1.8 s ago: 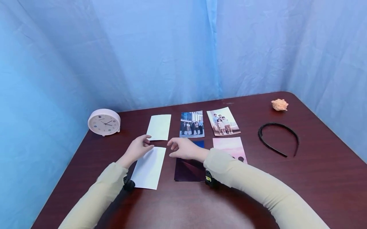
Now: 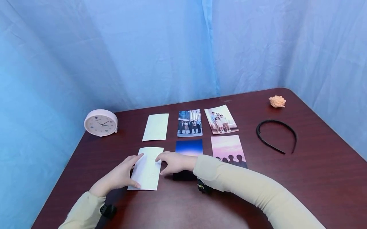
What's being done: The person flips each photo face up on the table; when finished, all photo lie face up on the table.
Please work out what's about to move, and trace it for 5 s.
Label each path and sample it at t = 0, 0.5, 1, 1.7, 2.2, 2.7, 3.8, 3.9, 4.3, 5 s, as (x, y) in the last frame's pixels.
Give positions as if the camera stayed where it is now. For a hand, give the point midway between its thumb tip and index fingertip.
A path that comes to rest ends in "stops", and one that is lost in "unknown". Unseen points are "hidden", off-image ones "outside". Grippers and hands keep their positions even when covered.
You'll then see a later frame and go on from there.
steak photo with white back: (146, 169) (147, 168) (147, 165) (149, 156) (142, 152) (150, 136) (159, 128) (159, 128) (158, 132) (150, 145)
left hand: (146, 169) (147, 175) (147, 176) (145, 163) (139, 151) (136, 139) (148, 141) (148, 142) (145, 142) (133, 137)
right hand: (162, 166) (161, 166) (160, 167) (162, 160) (160, 153) (165, 138) (173, 132) (174, 133) (178, 130) (176, 129)

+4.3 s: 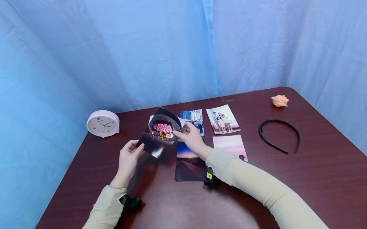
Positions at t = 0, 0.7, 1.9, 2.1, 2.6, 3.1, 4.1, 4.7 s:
steak photo with white back: (160, 132) (152, 146) (159, 150) (159, 146) (159, 139) (159, 146) (155, 156) (153, 160)
left hand: (147, 143) (135, 138) (142, 132) (138, 134) (146, 137) (147, 141) (145, 147) (147, 151)
right hand: (179, 130) (178, 129) (173, 146) (174, 143) (175, 140) (175, 139) (170, 144) (170, 153)

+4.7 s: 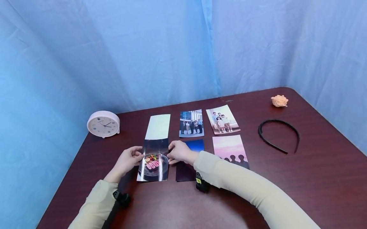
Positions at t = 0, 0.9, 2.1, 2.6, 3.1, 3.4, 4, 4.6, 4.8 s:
left hand: (147, 151) (148, 155) (146, 134) (148, 129) (152, 130) (156, 132) (156, 135) (154, 135) (152, 132)
right hand: (170, 153) (171, 155) (173, 131) (168, 131) stops

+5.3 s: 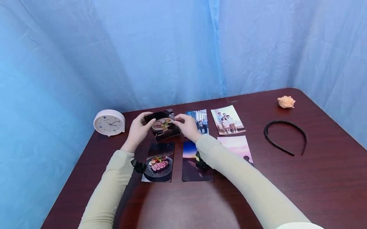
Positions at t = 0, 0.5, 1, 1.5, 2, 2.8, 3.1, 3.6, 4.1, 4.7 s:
ramen photo with white back: (163, 124) (167, 120) (175, 112) (173, 113) (173, 114) (172, 124) (173, 127) (175, 130) (178, 134) (178, 131)
left hand: (158, 117) (156, 117) (154, 122) (165, 122) (165, 124) (160, 127) (159, 126) (161, 127) (166, 128) (161, 124)
right hand: (176, 121) (181, 119) (189, 117) (187, 120) (187, 122) (202, 118) (202, 117) (195, 123) (195, 124) (195, 129)

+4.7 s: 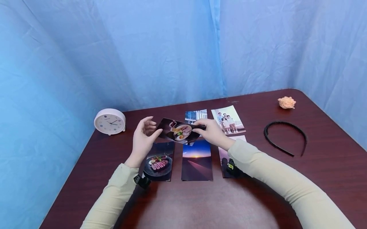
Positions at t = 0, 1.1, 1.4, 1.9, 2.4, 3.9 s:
ramen photo with white back: (178, 131) (182, 113) (183, 113) (182, 114) (174, 116) hidden
left hand: (161, 123) (174, 126) (176, 126) (174, 126) (165, 126) unknown
right hand: (194, 128) (196, 121) (196, 122) (194, 122) (190, 127) unknown

